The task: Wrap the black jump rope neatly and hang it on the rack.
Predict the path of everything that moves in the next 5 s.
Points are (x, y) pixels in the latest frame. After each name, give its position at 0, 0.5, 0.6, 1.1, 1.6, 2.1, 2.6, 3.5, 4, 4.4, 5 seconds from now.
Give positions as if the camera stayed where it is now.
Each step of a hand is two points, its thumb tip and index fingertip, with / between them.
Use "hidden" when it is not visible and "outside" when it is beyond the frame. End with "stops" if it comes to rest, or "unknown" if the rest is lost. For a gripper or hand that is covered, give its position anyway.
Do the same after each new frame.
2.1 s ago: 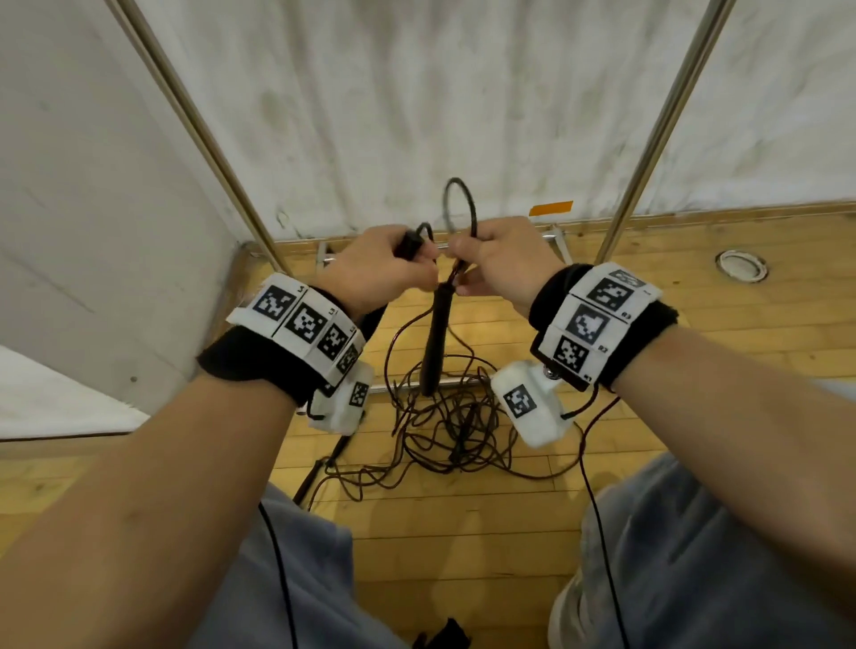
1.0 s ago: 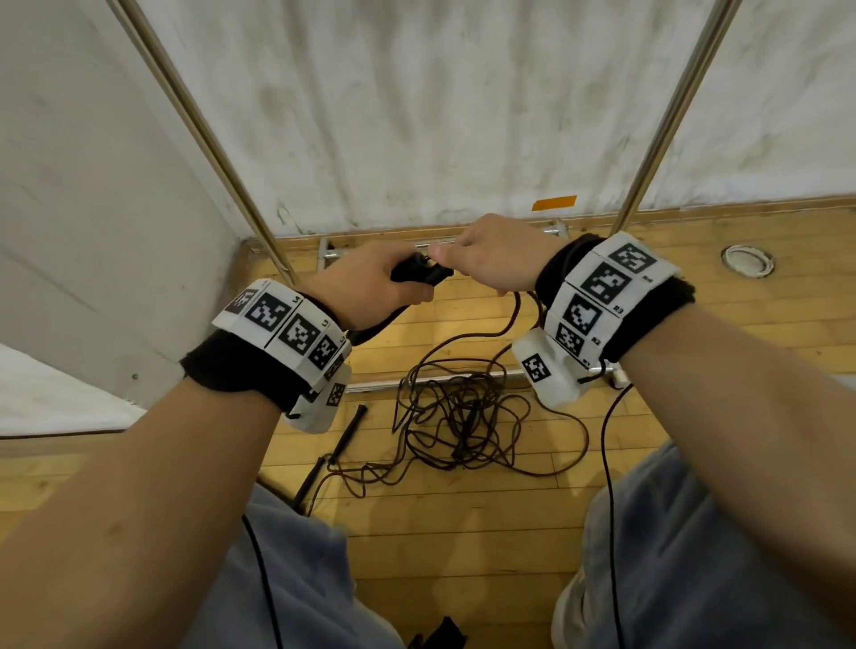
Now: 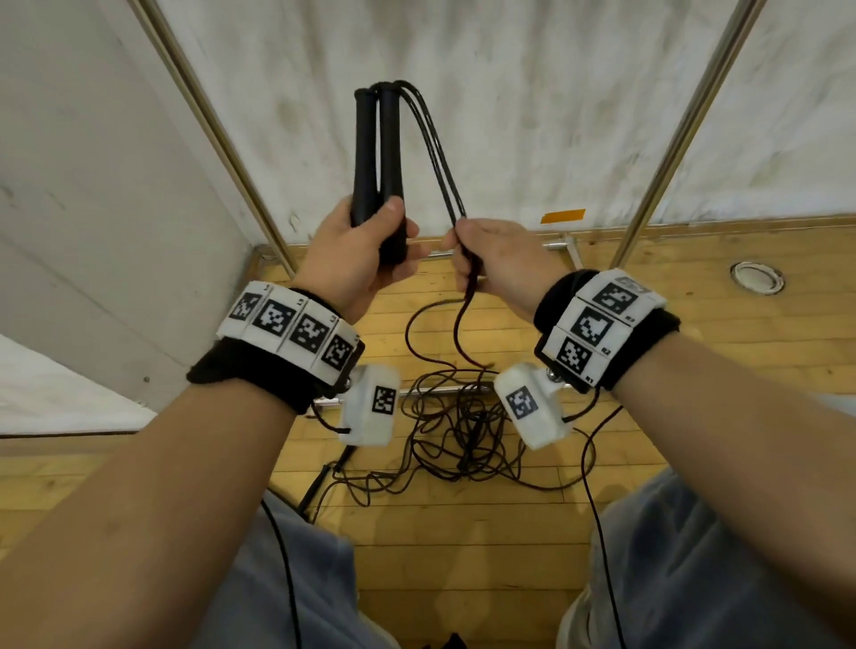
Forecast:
black jump rope: (379, 181) (369, 189) (368, 188) (337, 174) (353, 245) (430, 326) (430, 299) (396, 227) (408, 266) (389, 272) (434, 305)
left hand: (395, 198)/(397, 203) (401, 208)/(397, 212) (398, 206)/(397, 212) (365, 184)/(370, 191) (363, 266)/(352, 259) (420, 344)/(416, 338) (436, 328)/(436, 317) (418, 258)/(409, 237) (405, 284)/(397, 273) (383, 290)/(373, 275) (430, 323)/(440, 307)
right hand: (457, 219)/(440, 249) (440, 253)/(421, 274) (430, 258)/(416, 290) (396, 309)/(409, 342) (448, 255)/(476, 284) (418, 259)/(445, 273) (466, 239)/(500, 259) (424, 263)/(444, 300) (403, 293)/(415, 325) (429, 287)/(461, 312) (462, 237)/(491, 270)

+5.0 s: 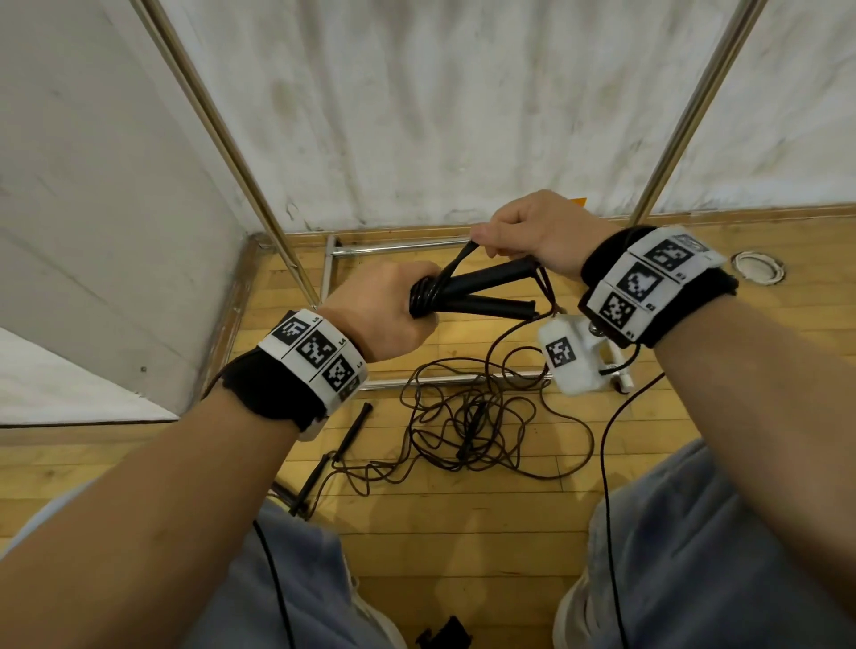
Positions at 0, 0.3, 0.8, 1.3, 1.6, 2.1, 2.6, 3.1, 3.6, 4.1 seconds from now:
black jump rope: (435, 294) (438, 254) (417, 224) (379, 195) (385, 240) (434, 296) (442, 305) (430, 239) (421, 220) (399, 224)
left hand: (431, 313)/(441, 297) (450, 283)/(449, 257) (441, 252)/(429, 219) (406, 228)/(375, 213) (386, 257)/(379, 236) (444, 317)/(438, 291) (443, 317)/(441, 310) (449, 268)/(438, 248) (434, 228)/(417, 220) (413, 229)/(388, 219)
right hand: (464, 224)/(494, 259) (467, 223)/(474, 245) (447, 234)/(440, 266) (436, 254)/(433, 266) (415, 259)/(432, 294) (430, 252)/(439, 278) (445, 242)/(480, 258) (448, 247)/(469, 273) (454, 254)/(449, 263) (425, 274)/(422, 287)

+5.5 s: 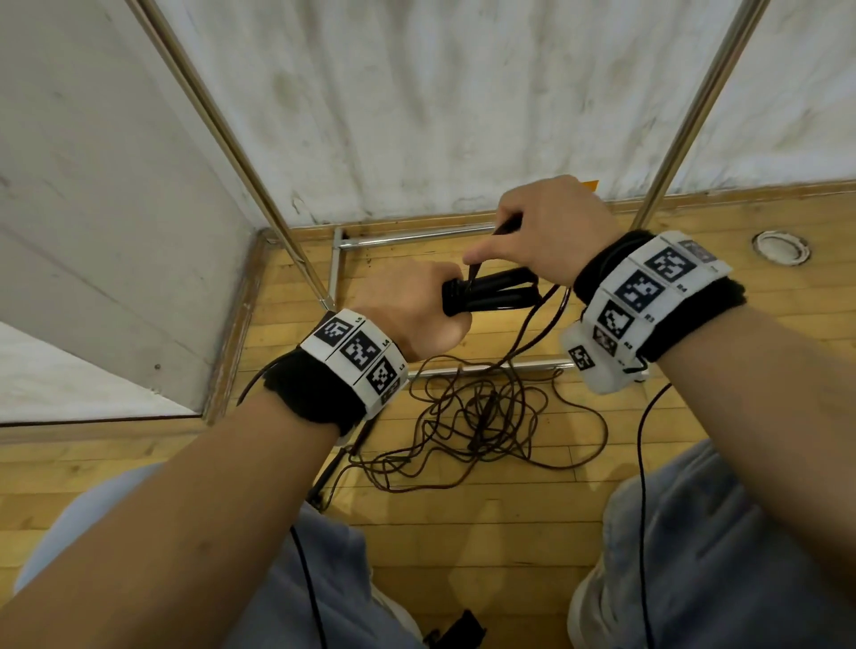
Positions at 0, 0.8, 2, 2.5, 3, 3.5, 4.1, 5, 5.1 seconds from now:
black jump rope: (461, 296) (421, 176) (402, 244) (460, 283) (448, 233) (432, 217) (427, 277) (449, 239) (427, 204)
left hand: (465, 306)/(458, 299) (433, 183)/(419, 170) (410, 260)/(389, 237) (486, 301)/(459, 288) (480, 254)/(471, 247) (457, 223)/(440, 210) (440, 294)/(424, 280) (479, 264)/(465, 249) (457, 220)/(434, 219)
right hand: (454, 249)/(504, 245) (452, 203)/(447, 228) (439, 258)/(470, 280) (452, 233)/(471, 255) (485, 223)/(481, 230) (459, 251)/(464, 273) (444, 263)/(454, 272) (479, 216)/(474, 226) (468, 219)/(459, 236)

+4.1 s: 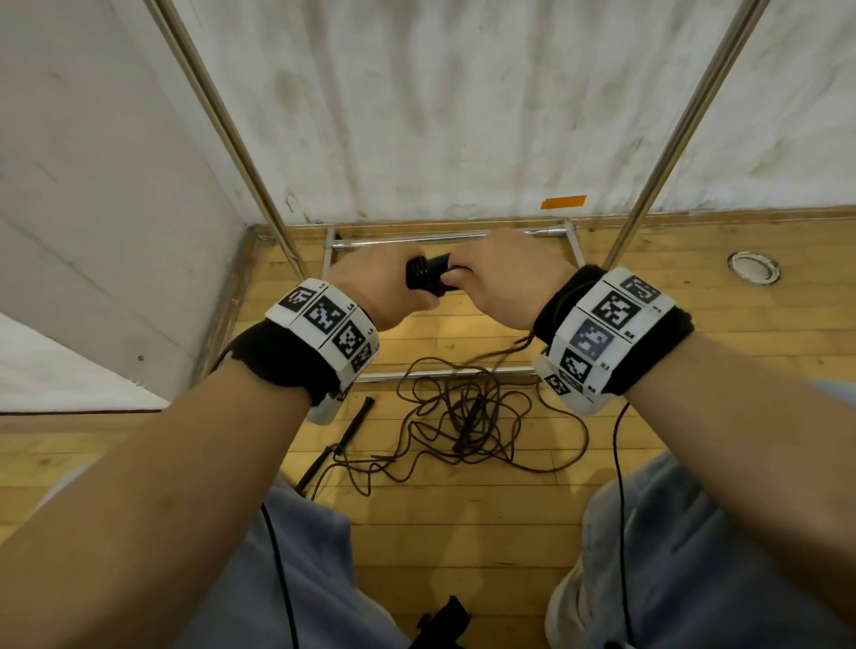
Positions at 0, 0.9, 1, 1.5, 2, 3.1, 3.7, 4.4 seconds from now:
black jump rope: (424, 274) (449, 238) (429, 203) (404, 235) (437, 288) (448, 230) (408, 258) (453, 277)
left hand: (436, 292)/(420, 278) (478, 262)/(464, 248) (458, 219)/(436, 218) (421, 245)/(401, 220) (452, 314)/(454, 288) (475, 239)/(454, 241) (419, 277)/(392, 261) (470, 309)/(482, 273)
right hand: (442, 261)/(451, 271) (477, 217)/(473, 227) (467, 220)/(459, 236) (440, 278)/(460, 291) (444, 271)/(463, 287) (469, 211)/(457, 223) (444, 280)/(447, 282) (454, 233)/(467, 249)

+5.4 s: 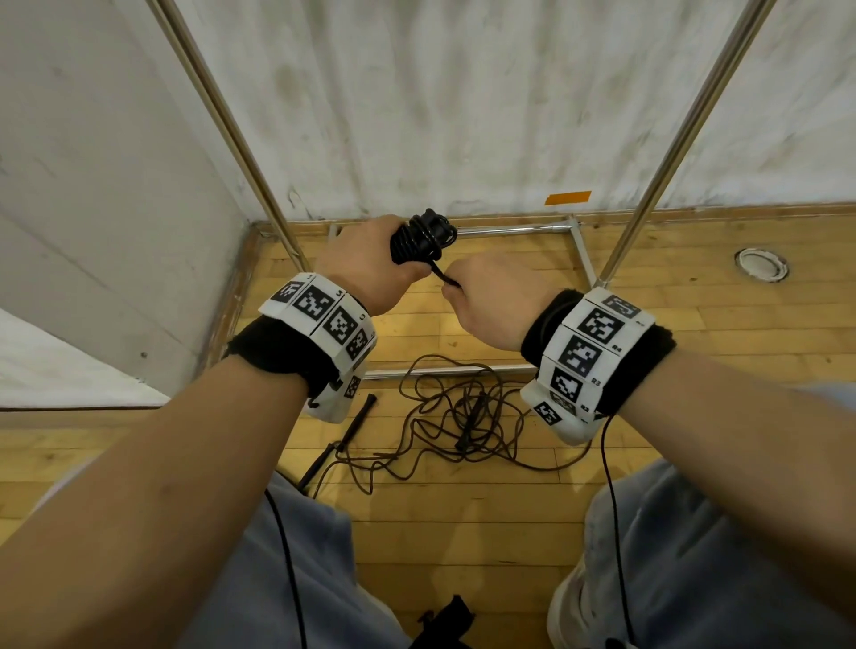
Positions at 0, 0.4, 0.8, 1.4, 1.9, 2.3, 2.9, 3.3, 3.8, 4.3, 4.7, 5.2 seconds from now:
black jump rope: (415, 241) (425, 274) (460, 270) (437, 233) (439, 249) (424, 233) (434, 243) (435, 241) (431, 256) (419, 227) (452, 258) (458, 251)
left hand: (427, 259)/(410, 240) (428, 293)/(425, 270) (471, 307)/(485, 269) (457, 257)/(439, 233) (460, 280)/(448, 267) (455, 250)/(430, 227) (455, 256)/(442, 218) (444, 259)/(433, 230) (458, 234)/(462, 207) (447, 217)/(424, 201) (456, 231)/(436, 205) (460, 215)/(442, 204)
right hand: (445, 278)/(456, 292) (454, 251)/(462, 264) (469, 218)/(475, 243) (474, 242)/(472, 264) (473, 254)/(474, 276) (466, 235)/(459, 260) (482, 229)/(491, 263) (457, 257)/(460, 268) (464, 237)/(461, 258) (448, 231)/(458, 266) (483, 241)/(479, 259) (475, 217)/(479, 227)

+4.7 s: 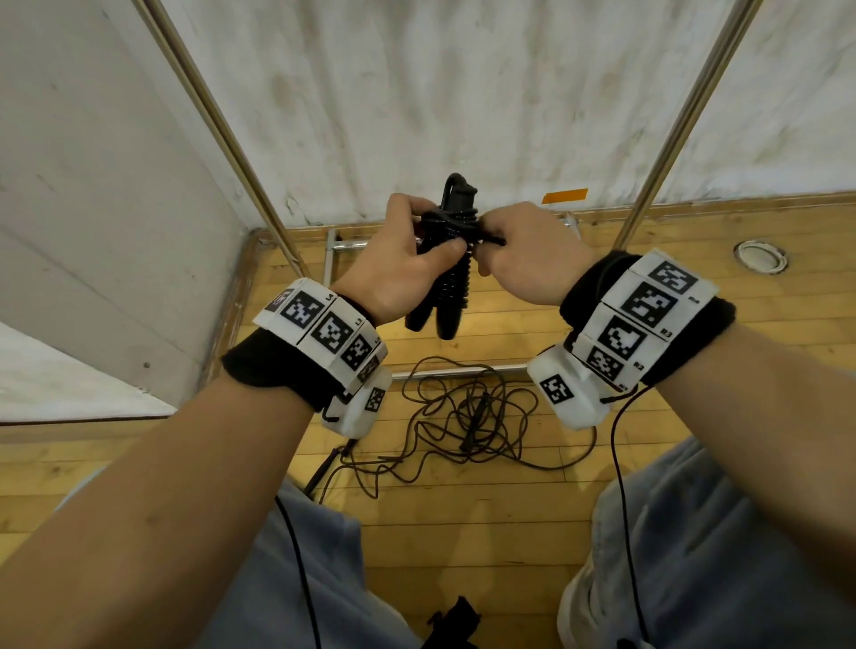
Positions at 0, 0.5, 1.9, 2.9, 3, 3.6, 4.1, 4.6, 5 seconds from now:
black jump rope: (451, 261) (456, 254) (442, 247) (440, 259) (440, 261) (445, 252) (462, 251) (466, 252) (464, 259)
left hand: (454, 234)/(433, 209) (457, 218)/(439, 208) (447, 208)/(427, 176) (448, 197)/(457, 205) (446, 198)/(456, 204) (447, 193)/(461, 186) (469, 202)/(476, 177) (471, 207)/(480, 180) (470, 207)/(467, 192)
right hand: (481, 243)/(477, 261) (472, 220)/(477, 230) (460, 218)/(468, 225) (455, 221)/(470, 221) (455, 225)/(469, 225) (460, 215)/(469, 204) (475, 202)/(483, 201) (485, 213)/(491, 206) (479, 226)/(481, 209)

